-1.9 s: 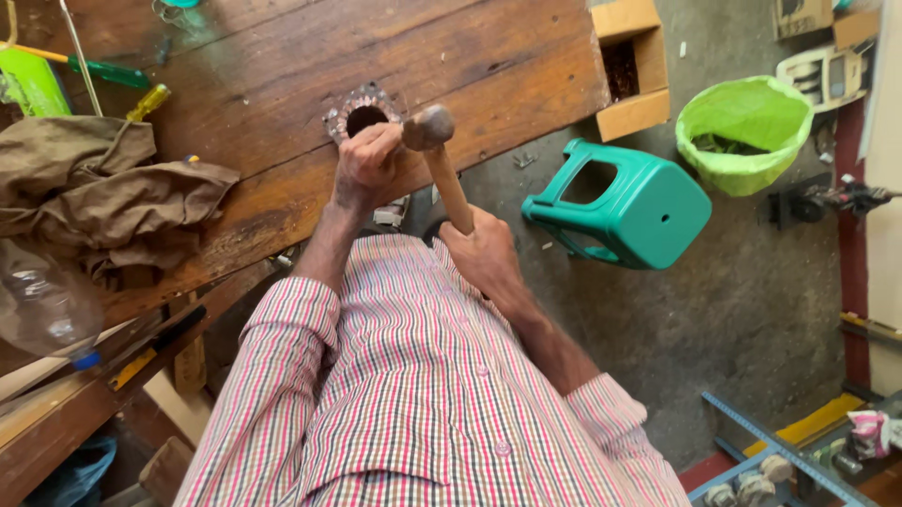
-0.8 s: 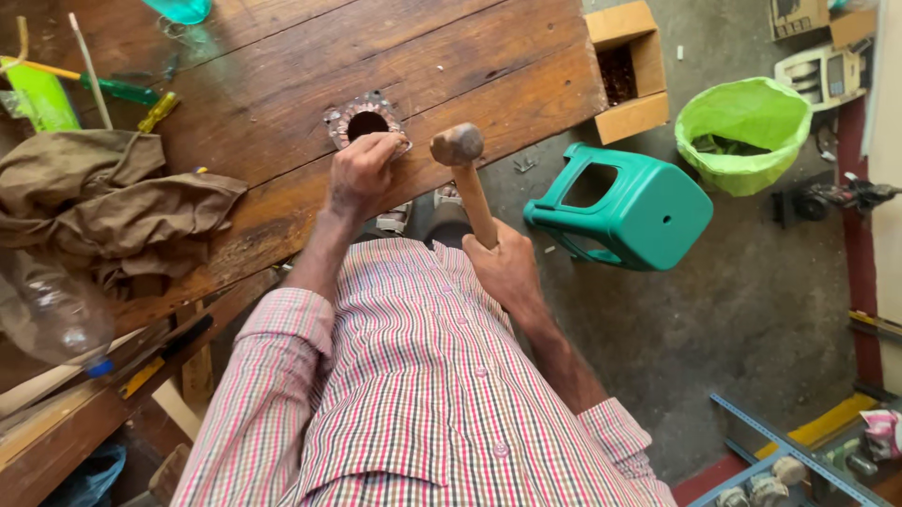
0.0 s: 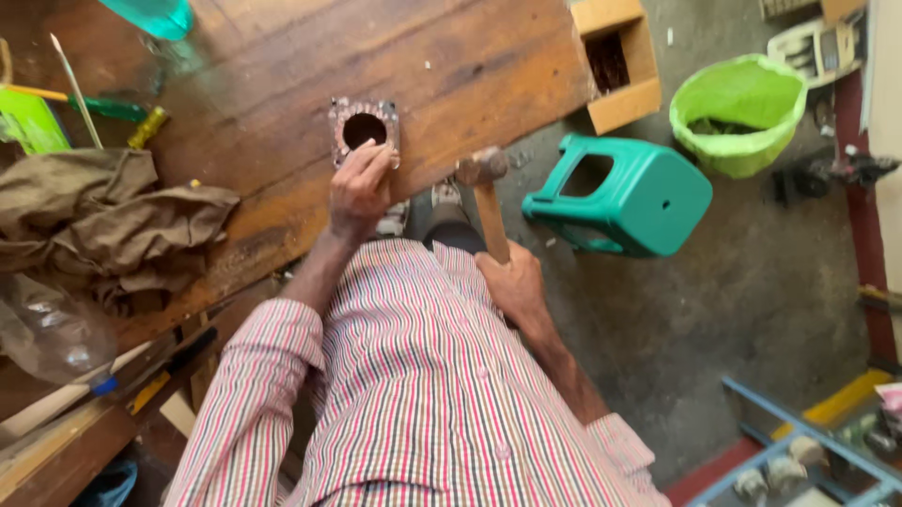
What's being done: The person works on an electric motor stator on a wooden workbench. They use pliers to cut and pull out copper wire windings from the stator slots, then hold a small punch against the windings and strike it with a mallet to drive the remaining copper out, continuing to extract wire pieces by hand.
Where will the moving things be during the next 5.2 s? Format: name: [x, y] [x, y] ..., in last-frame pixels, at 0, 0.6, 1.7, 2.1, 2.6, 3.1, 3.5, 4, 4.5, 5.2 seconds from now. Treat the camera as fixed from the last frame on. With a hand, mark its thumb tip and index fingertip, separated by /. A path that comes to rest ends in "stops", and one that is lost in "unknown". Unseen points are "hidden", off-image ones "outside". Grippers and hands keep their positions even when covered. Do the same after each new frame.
wooden-handled hammer: [486, 200] [480, 212] [484, 221] [486, 223] [488, 224] [489, 221] [491, 225] [489, 227] [487, 227] [486, 216]
motor stator with copper windings: [365, 132] [371, 122] [374, 126] [380, 118] [370, 105] [370, 110] [370, 113] [369, 114] [373, 114] [380, 110]
small metal punch: [385, 152] [380, 144] [380, 149] hidden hidden hidden hidden [378, 144] [369, 136] [406, 129]
left hand: [378, 155]/[382, 151] [390, 135]/[393, 112] [383, 138]/[388, 135] [393, 137]/[395, 137] [387, 136]/[391, 133] [391, 139]/[393, 141] [398, 135]/[402, 133] [390, 135]/[393, 129] [391, 134]/[398, 129] [407, 134]/[418, 124]
right hand: [481, 255]/[490, 251] [478, 265]/[487, 264] [482, 271]/[491, 269] [486, 274]/[496, 271] [489, 275]/[498, 273] [490, 272]/[497, 271] [492, 272]/[500, 267] [491, 275]/[500, 272] [491, 275]/[497, 272] [489, 262]/[494, 260]

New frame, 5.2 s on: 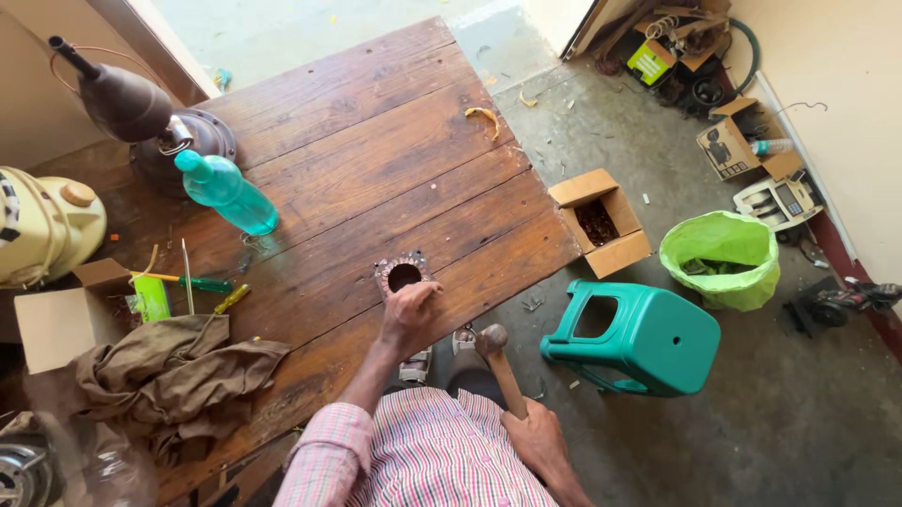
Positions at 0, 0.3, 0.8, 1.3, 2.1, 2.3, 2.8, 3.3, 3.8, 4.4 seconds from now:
wooden-handled hammer: [500, 366] [504, 367] [499, 362] [488, 355] [466, 317] [479, 318] [498, 305] [514, 345] [515, 348] [504, 341]
small metal punch: [427, 293] [429, 293] [433, 290] [425, 292] [411, 296] [413, 293] [423, 256] [413, 292] [417, 294] [420, 299]
left hand: [428, 297]/[437, 288] [430, 290]/[433, 282] [441, 286]/[441, 281] [435, 289]/[437, 283] [419, 291]/[424, 282] [418, 286]/[422, 277] [434, 249]/[434, 247] [426, 283]/[424, 279] [429, 286]/[426, 282] [438, 291]/[437, 289]
right hand: [507, 413]/[512, 411] [511, 414]/[516, 412] [506, 408]/[512, 405] [498, 395]/[502, 393] [468, 360]/[475, 357] [474, 361]/[479, 357] [494, 354]/[497, 359] [503, 392]/[509, 407] [505, 395]/[512, 410] [501, 390]/[505, 389]

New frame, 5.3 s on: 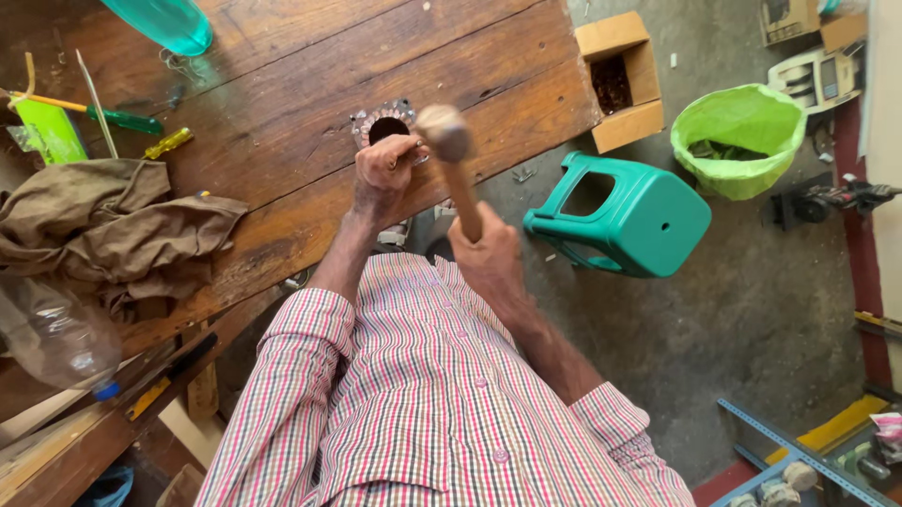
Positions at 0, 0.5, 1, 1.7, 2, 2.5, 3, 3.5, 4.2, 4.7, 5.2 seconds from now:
wooden-handled hammer: [455, 172] [446, 174] [442, 166] [446, 163] [471, 176] [546, 261] [583, 233] [531, 216] [495, 228] [489, 156] [468, 151]
small metal punch: [402, 156] [400, 155] [401, 154] [393, 157] [391, 157] [434, 183] [383, 155] [391, 155] [399, 159] stops
left hand: [418, 148]/[417, 148] [413, 145]/[410, 148] [420, 143]/[413, 148] [408, 148]/[413, 141] [405, 149]/[407, 142] [421, 159]/[427, 156] [397, 140]/[391, 133] [405, 145]/[401, 139] [411, 149]/[409, 144] stops
right hand: [456, 216]/[469, 223] [453, 222]/[464, 219] [450, 219]/[462, 218] [454, 213]/[464, 211] [473, 233]/[480, 227] [538, 299]/[542, 305] [577, 279]/[583, 290] [525, 268]/[533, 270] [496, 280]/[504, 274] [475, 222]/[491, 227] [467, 214]/[479, 217]

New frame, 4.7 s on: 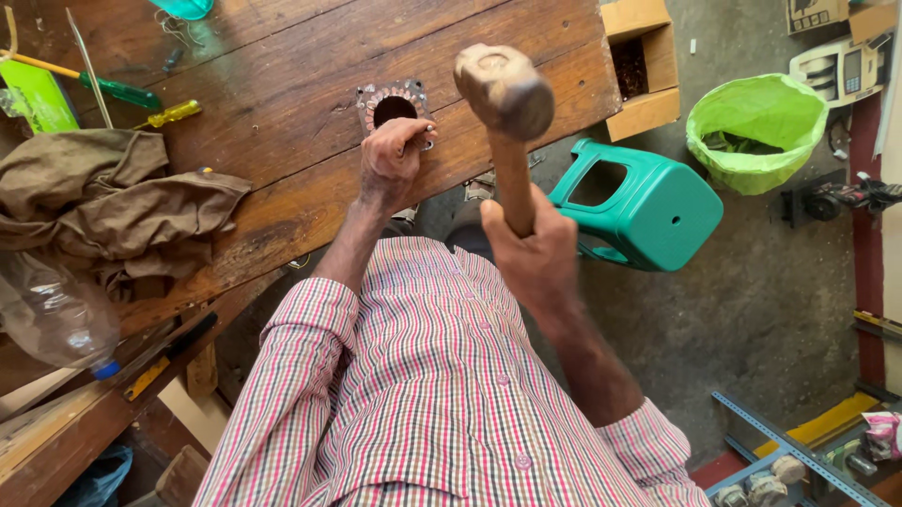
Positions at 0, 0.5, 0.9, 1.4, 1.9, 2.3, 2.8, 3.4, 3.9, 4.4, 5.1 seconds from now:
wooden-handled hammer: [507, 141] [484, 135] [468, 148] [480, 159] [469, 179] [489, 187] [485, 191] [475, 194] [460, 171] [479, 171] [518, 195]
small metal punch: [409, 142] [408, 142] [409, 141] [406, 138] [423, 144] [394, 122] [400, 139] [419, 140] [415, 135] [420, 142] [400, 129]
left hand: [426, 132]/[428, 125] [420, 133]/[425, 126] [421, 135]/[425, 128] [411, 135]/[423, 123] [422, 135]/[422, 128] [412, 106]/[413, 107] [421, 125]/[417, 122] [421, 146]/[427, 135] [425, 136]/[426, 132] [426, 137]/[431, 131] [423, 115]/[421, 112]
right hand: [489, 211]/[505, 216] [480, 201]/[492, 205] [479, 212]/[494, 216] [476, 209]/[489, 210] [473, 231]/[481, 226] [485, 239]/[493, 236] [483, 244]/[491, 240] [479, 245]/[487, 246] [467, 213]/[478, 207] [480, 221]/[489, 220] [503, 243]/[511, 253]

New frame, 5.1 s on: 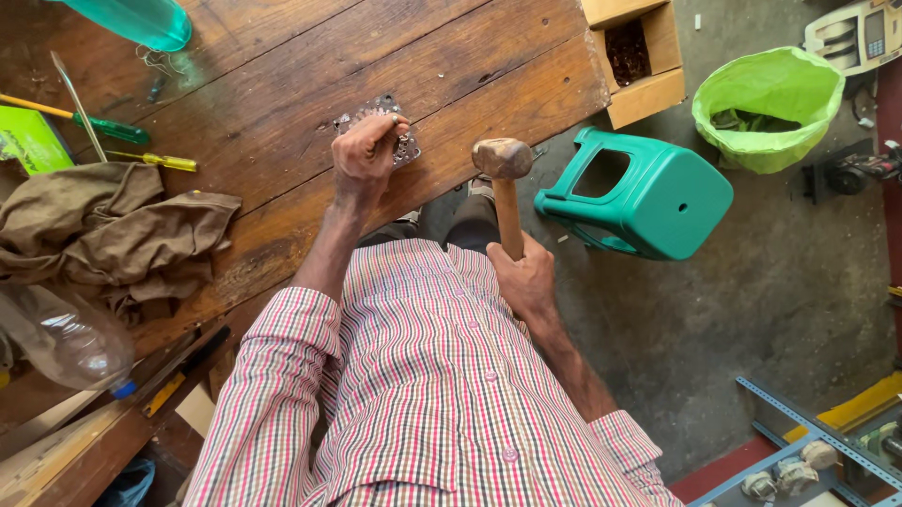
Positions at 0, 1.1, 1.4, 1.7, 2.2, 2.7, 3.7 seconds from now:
wooden-handled hammer: [505, 194] [490, 184] [478, 153] [460, 148] [455, 143] [454, 150] [513, 186]
small metal punch: [382, 138] [401, 135] [401, 140] [400, 142] [399, 142] [395, 146] [380, 128]
right hand: [492, 244]/[502, 252] [484, 236]/[495, 241] [468, 207]/[479, 209] [470, 207]/[484, 210] [466, 209]/[476, 204] [460, 215]/[468, 200] [505, 242]/[510, 237]

